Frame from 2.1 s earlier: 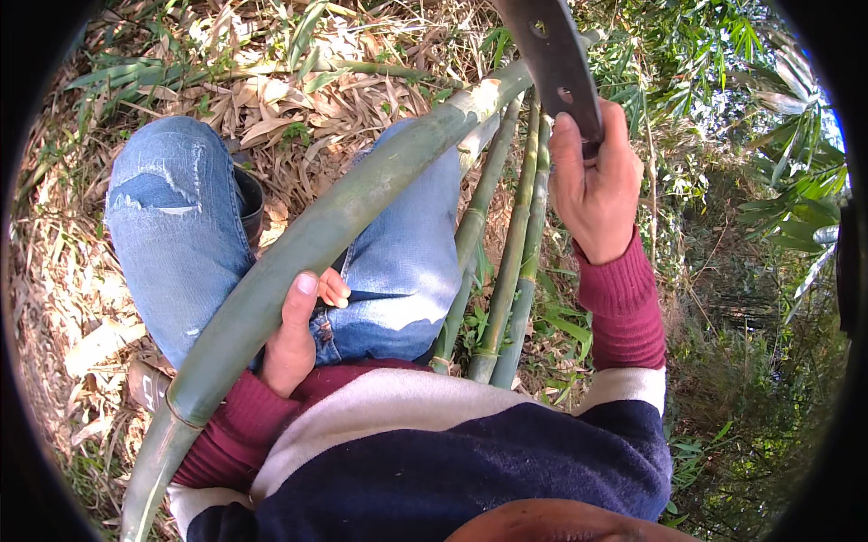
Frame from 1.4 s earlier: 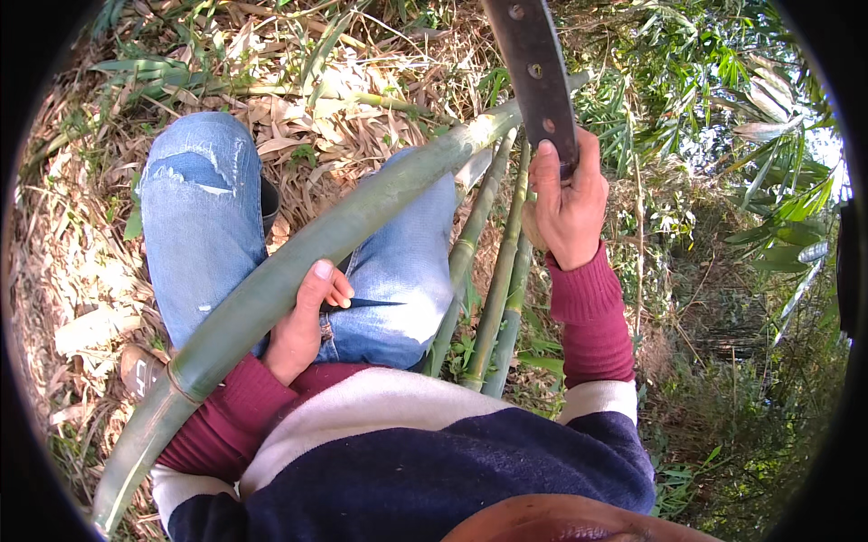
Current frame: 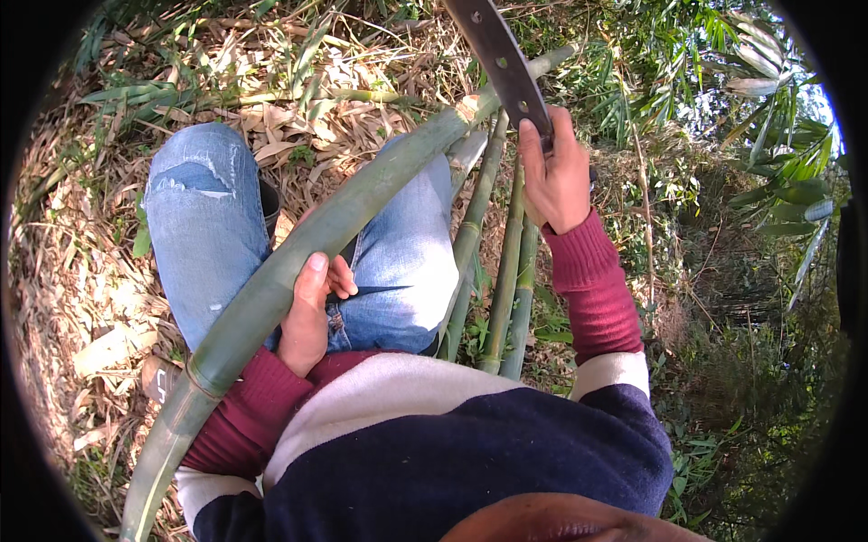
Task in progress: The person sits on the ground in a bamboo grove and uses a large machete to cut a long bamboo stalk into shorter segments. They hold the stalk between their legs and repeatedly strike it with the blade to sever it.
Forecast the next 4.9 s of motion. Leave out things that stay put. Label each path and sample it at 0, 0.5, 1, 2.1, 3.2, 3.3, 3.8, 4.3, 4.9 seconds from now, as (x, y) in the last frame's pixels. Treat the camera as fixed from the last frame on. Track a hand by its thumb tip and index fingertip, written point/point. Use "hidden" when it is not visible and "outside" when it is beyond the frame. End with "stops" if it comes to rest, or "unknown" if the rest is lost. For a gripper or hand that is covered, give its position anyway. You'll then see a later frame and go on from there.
machete with wooden handle: (515, 89) (477, 101) (474, 104) (520, 111) (526, 230) (531, 235) (525, 205) (521, 117) (476, 107)
long thick green bamboo stalk: (332, 226) (338, 221) (338, 226) (342, 223) (457, 125) (443, 131) (427, 139) (401, 166) (401, 166)
left hand: (316, 251)/(322, 215) (325, 249)/(346, 239) (327, 246)/(348, 252) (322, 251)/(345, 269) (467, 142)/(474, 116) (459, 178)/(468, 169) (453, 132)/(456, 95) (352, 36)/(360, 5) (180, 14)/outside
right hand: (526, 126)/(536, 115) (505, 139)/(514, 129) (497, 147)/(507, 138) (533, 156)/(539, 138) (518, 231)/(513, 233) (523, 233)/(517, 236) (527, 204)/(515, 206) (520, 115)/(515, 118) (485, 107)/(496, 113)

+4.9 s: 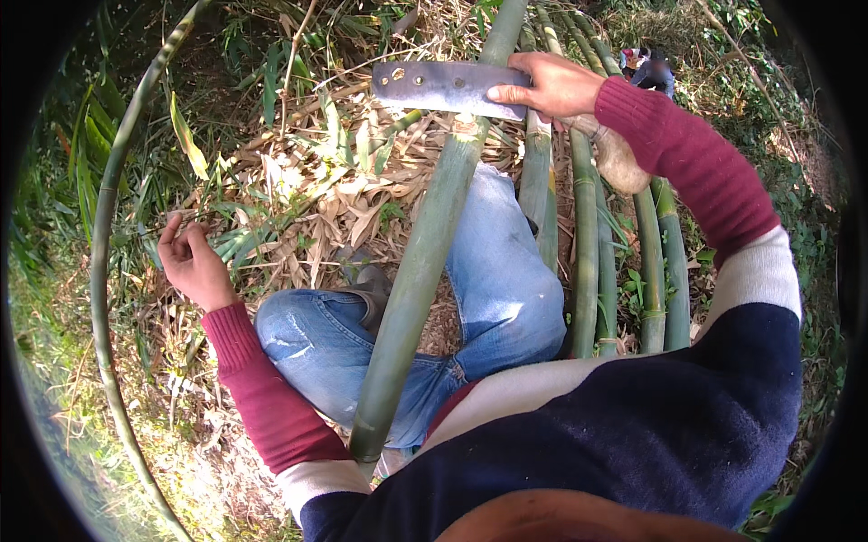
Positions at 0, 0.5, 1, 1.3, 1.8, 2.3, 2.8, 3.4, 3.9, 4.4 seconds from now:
machete with wooden handle: (488, 91) (491, 105) (492, 71) (479, 102) (490, 102) (489, 70) (514, 62) (495, 98) (496, 97) (491, 116)
left hand: (194, 226)/(181, 215) (173, 237)/(158, 230) (182, 224)/(166, 216) stops
right hand: (491, 90)/(515, 77) (489, 90)/(514, 78) (481, 86)/(504, 70) (474, 100)/(500, 90) (486, 89)/(518, 84) (487, 87)/(509, 76) (505, 79)/(532, 72) (485, 103)/(514, 88) (492, 103)/(515, 100) (486, 100)/(516, 98)

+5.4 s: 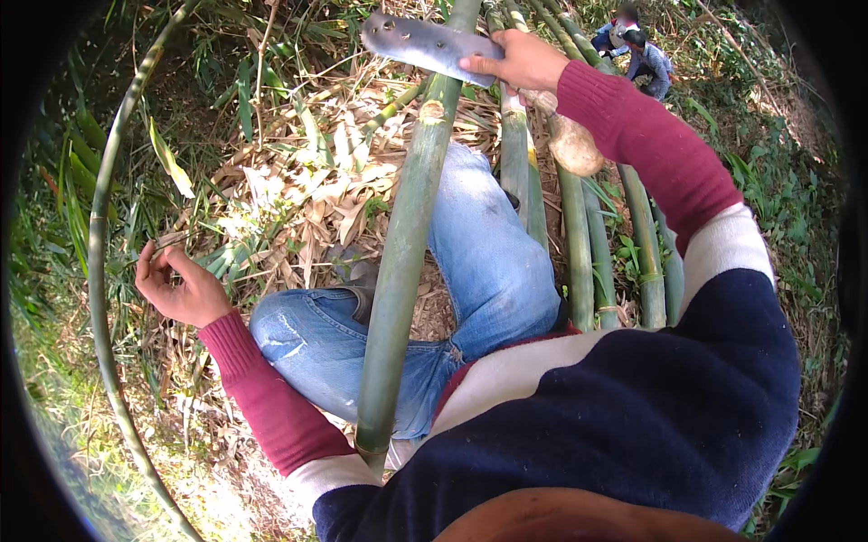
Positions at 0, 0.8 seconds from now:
machete with wooden handle: (468, 58) (455, 97)
right hand: (459, 70)/(486, 62) (451, 88)/(478, 73)

